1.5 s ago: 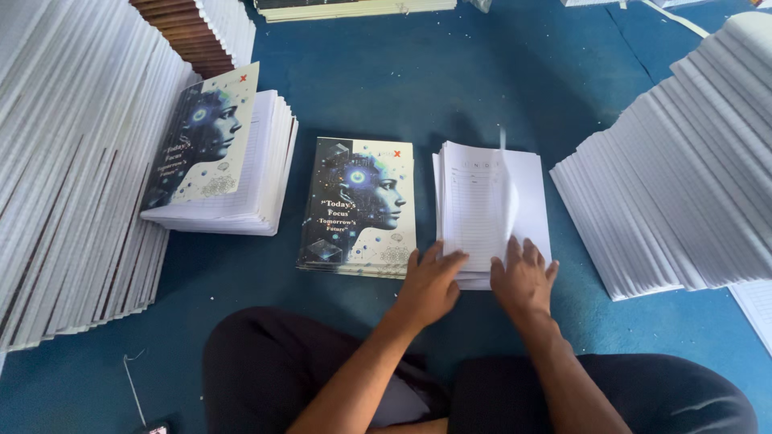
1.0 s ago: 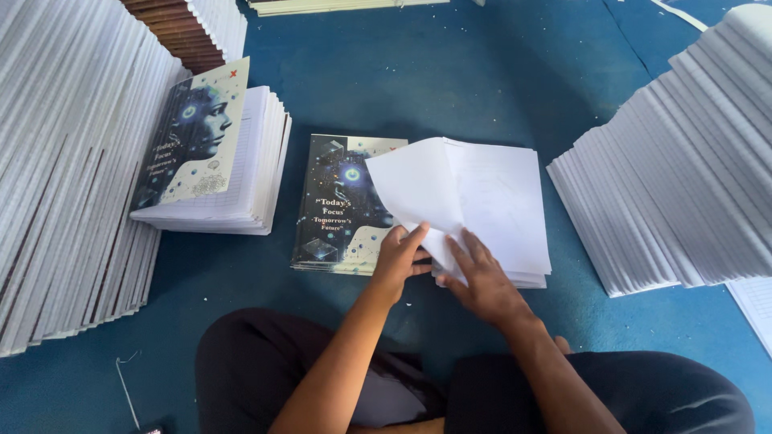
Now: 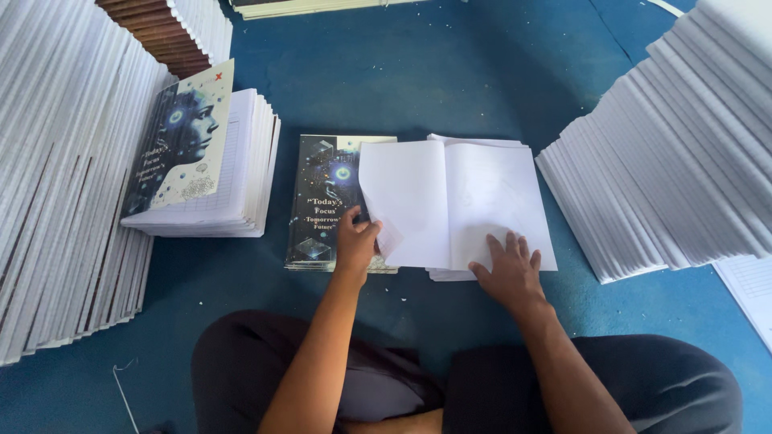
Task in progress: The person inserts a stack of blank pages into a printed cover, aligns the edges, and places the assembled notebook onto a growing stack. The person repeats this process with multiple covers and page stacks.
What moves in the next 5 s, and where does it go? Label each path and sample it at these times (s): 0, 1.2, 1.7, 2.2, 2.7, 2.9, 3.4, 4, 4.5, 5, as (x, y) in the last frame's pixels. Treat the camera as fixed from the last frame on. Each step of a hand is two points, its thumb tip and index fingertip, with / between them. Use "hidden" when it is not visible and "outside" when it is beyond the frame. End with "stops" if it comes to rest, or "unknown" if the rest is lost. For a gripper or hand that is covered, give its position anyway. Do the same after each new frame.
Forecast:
folded white index sheet: (452, 205) (478, 213) (492, 208) (492, 208) (492, 208) (492, 208) (492, 208) (492, 208) (438, 200) (434, 200)
bundle of lined pages: (748, 18) outside outside outside outside outside (635, 136) (517, 175) (521, 182) (507, 188)
left hand: (378, 223)/(360, 208) (396, 224)/(385, 203) (433, 222)/(426, 199) (549, 199)/(548, 180) (719, 114)/(743, 143) (716, 140)/(732, 148) (580, 166)/(576, 144) (449, 187)/(456, 187) (383, 246)/(343, 225) (371, 227)/(351, 197)
right hand: (474, 264)/(493, 235) (749, 141)/outside outside outside (765, 150)/outside (729, 169)/(736, 190) outside (561, 196)/(565, 178) (553, 200)/(561, 183) (535, 204)/(544, 191)

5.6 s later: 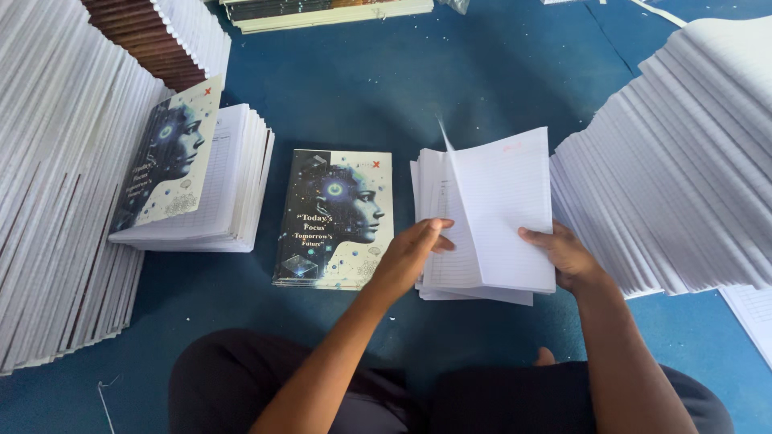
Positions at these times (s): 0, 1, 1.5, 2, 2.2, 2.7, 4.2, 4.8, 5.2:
folded white index sheet: (464, 217) (454, 217) (447, 220) (445, 224) (445, 224) (443, 224) (441, 236) (441, 236) (463, 233)
left hand: (436, 228)/(450, 226) (403, 218)/(412, 208) (398, 214)/(410, 201) (396, 212)/(409, 202) (395, 211)/(408, 201) (393, 214)/(411, 211) (412, 227)/(430, 219) (408, 230)/(418, 222) (391, 236)/(382, 221)
right hand: (517, 229)/(530, 219) (492, 241)/(491, 223) (492, 243)/(490, 230) (497, 246)/(491, 231) (495, 248)/(490, 232) (494, 253)/(489, 231) (535, 206)/(488, 231) (475, 249)/(480, 229) (493, 245)/(496, 219)

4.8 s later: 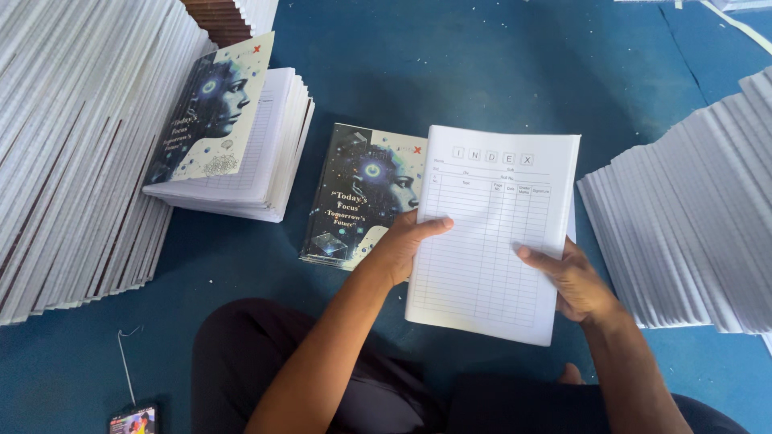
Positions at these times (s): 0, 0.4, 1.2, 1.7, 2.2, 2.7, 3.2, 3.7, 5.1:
folded white index sheet: (495, 235) (516, 232) (534, 235) (535, 236) (515, 229) (430, 203) (456, 158) (461, 153) hidden
printed robot-face notebook cover: (365, 195) (365, 195) (371, 203) (369, 206) (371, 188) (354, 176) (376, 198) (383, 206) (400, 201)
left hand: (450, 222)/(458, 214) (429, 225)/(419, 207) (371, 274)/(379, 243) (369, 245)/(370, 244) (341, 222)/(341, 226) (343, 228)/(346, 218) (365, 259)/(358, 240) (318, 199)/(310, 171) (328, 196)/(320, 163)
right hand: (520, 251)/(521, 231) (539, 250)/(541, 222) (555, 249)/(562, 230) (557, 249)/(564, 229) (534, 243)/(543, 223) (446, 213)/(454, 195) (425, 201)/(423, 186) (437, 208)/(434, 186) (442, 206)/(438, 194)

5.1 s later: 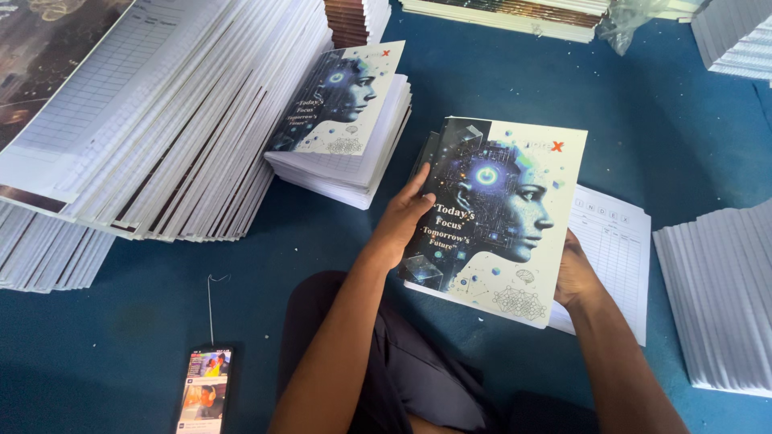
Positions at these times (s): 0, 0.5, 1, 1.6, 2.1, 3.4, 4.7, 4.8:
printed robot-face notebook cover: (497, 217) (503, 215) (494, 212) (476, 215) (480, 163) (325, 89) stops
left hand: (434, 197)/(428, 168) (442, 201)/(434, 168) (442, 204)/(429, 171) (427, 198)/(418, 165) (331, 154)/(316, 129) (296, 161)/(333, 165) (324, 115)/(318, 106) (332, 100)/(317, 70)
right hand: (533, 230)/(528, 220) (535, 236)/(535, 224) (548, 220)/(533, 216) (517, 236)/(512, 213) (526, 187)/(518, 163) (363, 103)/(362, 88) (361, 119)/(381, 95) (362, 120)/(383, 96)

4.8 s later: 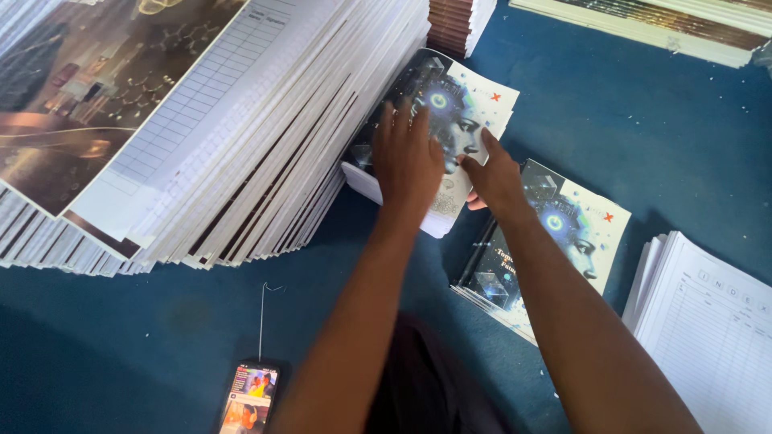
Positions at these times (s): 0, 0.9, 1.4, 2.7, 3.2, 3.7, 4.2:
folded white index sheet: (712, 332) (712, 332) (712, 332) (701, 346) (709, 352) (736, 375) (694, 338)
left hand: (435, 139)/(424, 105) (450, 165)/(423, 121) (445, 162)/(418, 110) (648, 420)/(689, 397) (623, 429)/(673, 410) (642, 411)/(654, 396) (701, 379)/(685, 385)
right hand: (460, 159)/(486, 131) (468, 162)/(494, 135) (543, 207)/(558, 181) (704, 431)/outside outside outside outside

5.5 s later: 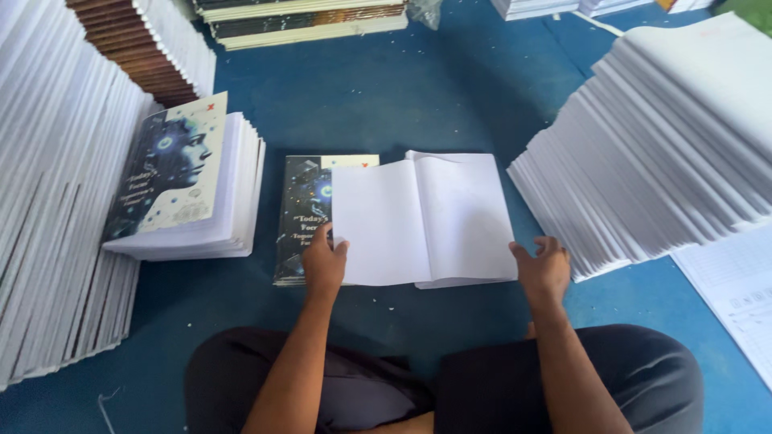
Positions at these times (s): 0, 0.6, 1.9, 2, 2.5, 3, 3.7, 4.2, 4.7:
folded white index sheet: (422, 221) (432, 221) (441, 218) (441, 218) (441, 218) (441, 218) (441, 218) (409, 221) (408, 216)
bundle of lined pages: (712, 70) (712, 70) outside outside outside (668, 130) (505, 193) (492, 198) (488, 200)
left hand: (346, 244)/(331, 226) (349, 235)/(342, 225) (456, 223)/(458, 221) (508, 214)/(518, 213) (611, 115)/(635, 126) (541, 162)/(536, 140) (409, 221)/(407, 214) (360, 266)/(323, 248) (354, 240)/(332, 215)
right hand: (514, 245)/(539, 240) (620, 174)/(624, 176) (706, 115)/(736, 114) (685, 110)/(717, 115) (617, 150)/(632, 136) (642, 155)/(692, 121) (522, 219)/(523, 199) (513, 225)/(521, 212) (511, 226)/(516, 215)

